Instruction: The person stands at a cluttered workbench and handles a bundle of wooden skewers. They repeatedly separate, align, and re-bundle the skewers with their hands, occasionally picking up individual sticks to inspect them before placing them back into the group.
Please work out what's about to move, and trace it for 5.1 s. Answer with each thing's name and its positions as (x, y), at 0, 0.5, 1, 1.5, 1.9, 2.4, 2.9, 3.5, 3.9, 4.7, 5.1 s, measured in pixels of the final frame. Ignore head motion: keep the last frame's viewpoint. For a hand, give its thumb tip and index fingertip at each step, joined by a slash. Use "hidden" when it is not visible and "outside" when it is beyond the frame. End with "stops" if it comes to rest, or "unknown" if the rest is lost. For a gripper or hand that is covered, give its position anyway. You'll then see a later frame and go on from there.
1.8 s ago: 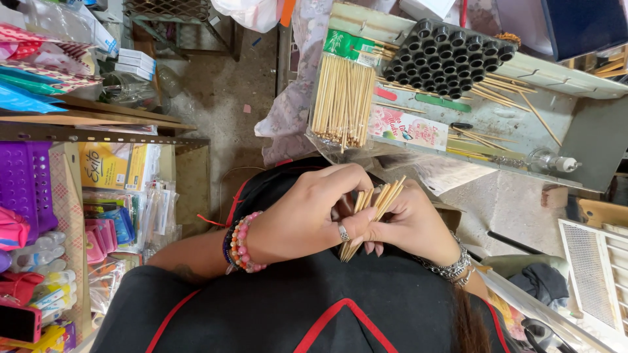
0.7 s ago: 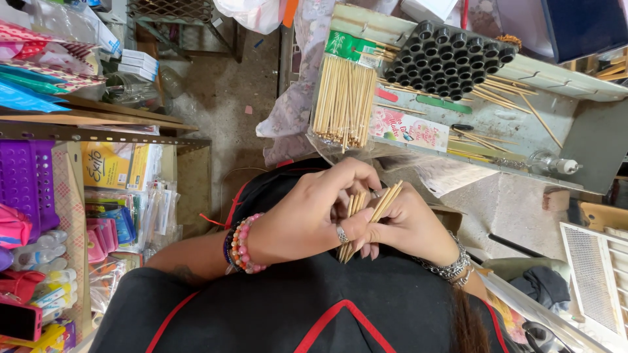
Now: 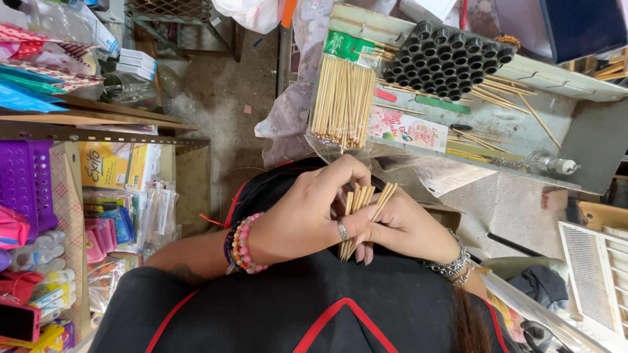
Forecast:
bundle of wooden skewers: (361, 216) (363, 212) (471, 196) (418, 202) (352, 205) (347, 186) (346, 179) (344, 124) (352, 116) hidden hidden
clear plastic pack of skewers: (343, 98) (343, 98) (343, 98) (342, 94) (337, 93) (333, 91) (325, 87) (328, 86) (331, 85) (340, 89) (342, 93)
left hand: (372, 212)/(365, 193) (383, 230)/(368, 208) (341, 161)/(344, 134) (326, 126)/(317, 141) (325, 125)/(322, 131) (332, 128)/(319, 134) (319, 174)/(315, 147) (312, 158)/(316, 159) (333, 152)/(339, 128) (323, 134)/(349, 128) (340, 131)/(344, 137)
right hand: (357, 232)/(355, 251) (337, 250)/(339, 254) (429, 178)/(430, 173) (381, 178)/(386, 172) (338, 173)/(339, 159) (327, 157)/(335, 145) (347, 210)/(358, 223) (329, 176)/(352, 142) (341, 168)/(341, 166) stops

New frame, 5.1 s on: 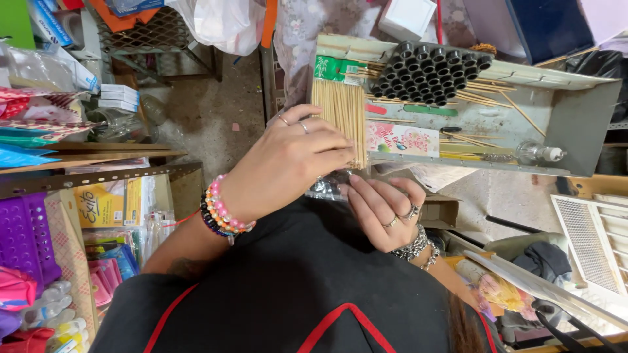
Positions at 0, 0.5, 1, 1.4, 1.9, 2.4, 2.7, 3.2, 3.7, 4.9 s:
single wooden skewer: hidden hidden hidden (471, 134) (527, 100) (546, 101) (511, 116) (563, 152) (602, 175) (464, 191)
left hand: (343, 155)/(347, 160) (349, 168)/(344, 149) (290, 183)/(289, 185) (313, 192)/(308, 193) (380, 182)/(368, 179) (486, 168)/(453, 177) (343, 135)/(335, 144) (501, 142)/(484, 144) (454, 114)/(548, 104) (474, 231)/(477, 212)
right hand: (345, 189)/(349, 186) (494, 136)/(488, 126) (478, 148)/(482, 143) (492, 143)/(498, 137) (526, 107)/(531, 106) (525, 112)/(535, 120) (527, 102)/(546, 117) (539, 152)/(532, 148) (608, 168)/(598, 176) (494, 213)/(499, 207)

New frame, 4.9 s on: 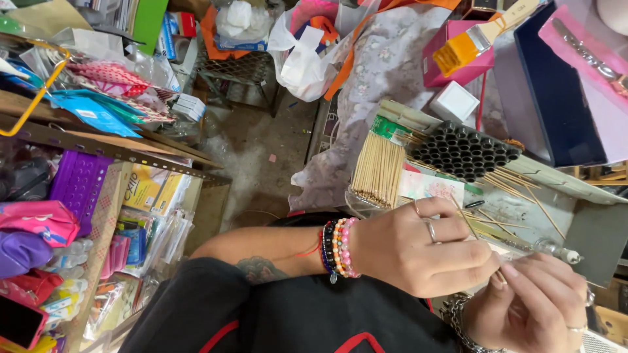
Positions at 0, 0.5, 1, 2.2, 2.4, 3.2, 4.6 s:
single wooden skewer: (481, 243) (500, 270) hidden hidden hidden hidden hidden
left hand: (484, 266)/(489, 257) (485, 254)/(481, 253) (358, 184)/(371, 172) (383, 194)/(378, 194) (384, 199)/(384, 192) (346, 210)/(342, 208) (343, 206)/(339, 207)
right hand: (504, 274)/(509, 271) (520, 280)/(516, 275) (540, 350)/(540, 324) (370, 233)/(376, 233) (366, 226)/(378, 215) (481, 227)/(464, 210) (480, 230)/(487, 223)

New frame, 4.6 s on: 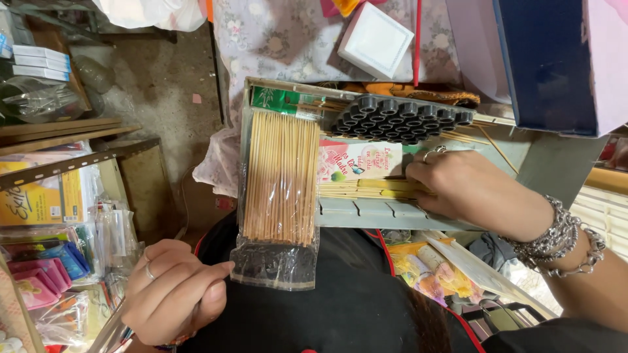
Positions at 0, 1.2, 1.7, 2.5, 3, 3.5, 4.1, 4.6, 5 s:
loose bunch of wooden skewers: hidden hidden hidden (384, 167) (432, 175) (441, 217) (559, 195) (507, 158) (471, 151)
single wooden skewer: hidden hidden hidden hidden (416, 122) (462, 113) (623, 102) (550, 67) (462, 58)
left hand: (219, 284)/(223, 269) outside/(180, 331) outside/(163, 345) outside/(170, 346) outside (460, 276)/(451, 225) (536, 295)/(552, 228) (420, 187)/(464, 161) (402, 180)/(440, 149)
right hand: (420, 196)/(426, 187) (389, 181)/(368, 179) (377, 177)/(376, 175) (427, 179)/(426, 184) (463, 193)/(460, 184) (450, 233)/(445, 225) (491, 204)/(493, 233) (442, 185)/(446, 180) (423, 184)/(424, 182)

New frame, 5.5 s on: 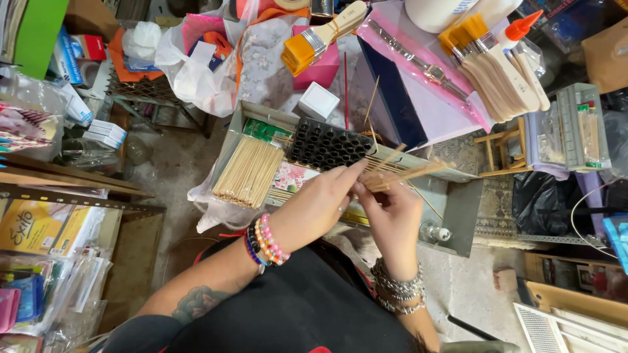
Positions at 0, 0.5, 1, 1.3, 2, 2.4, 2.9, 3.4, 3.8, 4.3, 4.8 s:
loose bunch of wooden skewers: (385, 178) (413, 180) (412, 183) (415, 184) (433, 193) (433, 192) (434, 203) (373, 180) (363, 180) (342, 167) (341, 171)
single wooden skewer: (372, 101) (372, 101) (392, 117) (376, 76) (415, 173) (412, 171) (376, 168) hidden hidden hidden hidden
left hand: (341, 192)/(366, 162) (371, 162)/(385, 108) (379, 137)/(373, 143) (368, 110)/(378, 105) (411, 151)/(404, 157) (411, 153)/(403, 160) (364, 153)/(387, 155) (340, 179)/(350, 167) (342, 170)/(348, 161) (342, 180)/(342, 164) (339, 183)/(343, 167)
right hand: (356, 184)/(361, 185) (376, 181)/(381, 190) (375, 181)/(379, 188) (381, 182)/(382, 188) (406, 186)/(406, 189) (403, 185)/(402, 188) (396, 189)/(392, 197) (351, 186)/(348, 188) (339, 179)/(339, 182) (329, 180)/(328, 188) (320, 177)/(318, 182)

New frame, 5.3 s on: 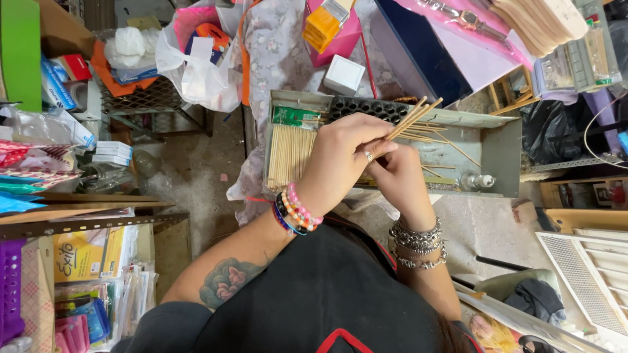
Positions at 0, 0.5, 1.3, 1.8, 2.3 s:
loose bunch of wooden skewers: (394, 133) (416, 150) (428, 150) (506, 145) (525, 192)
left hand: (392, 141)/(392, 136) (410, 134)/(415, 108) (439, 84)/(433, 71) (472, 165)/(470, 165) (465, 231)/(468, 178)
right hand: (371, 162)/(372, 166) (388, 157)/(390, 163) (412, 156)/(411, 157) (485, 134)/(469, 142) (514, 181)/(501, 180)

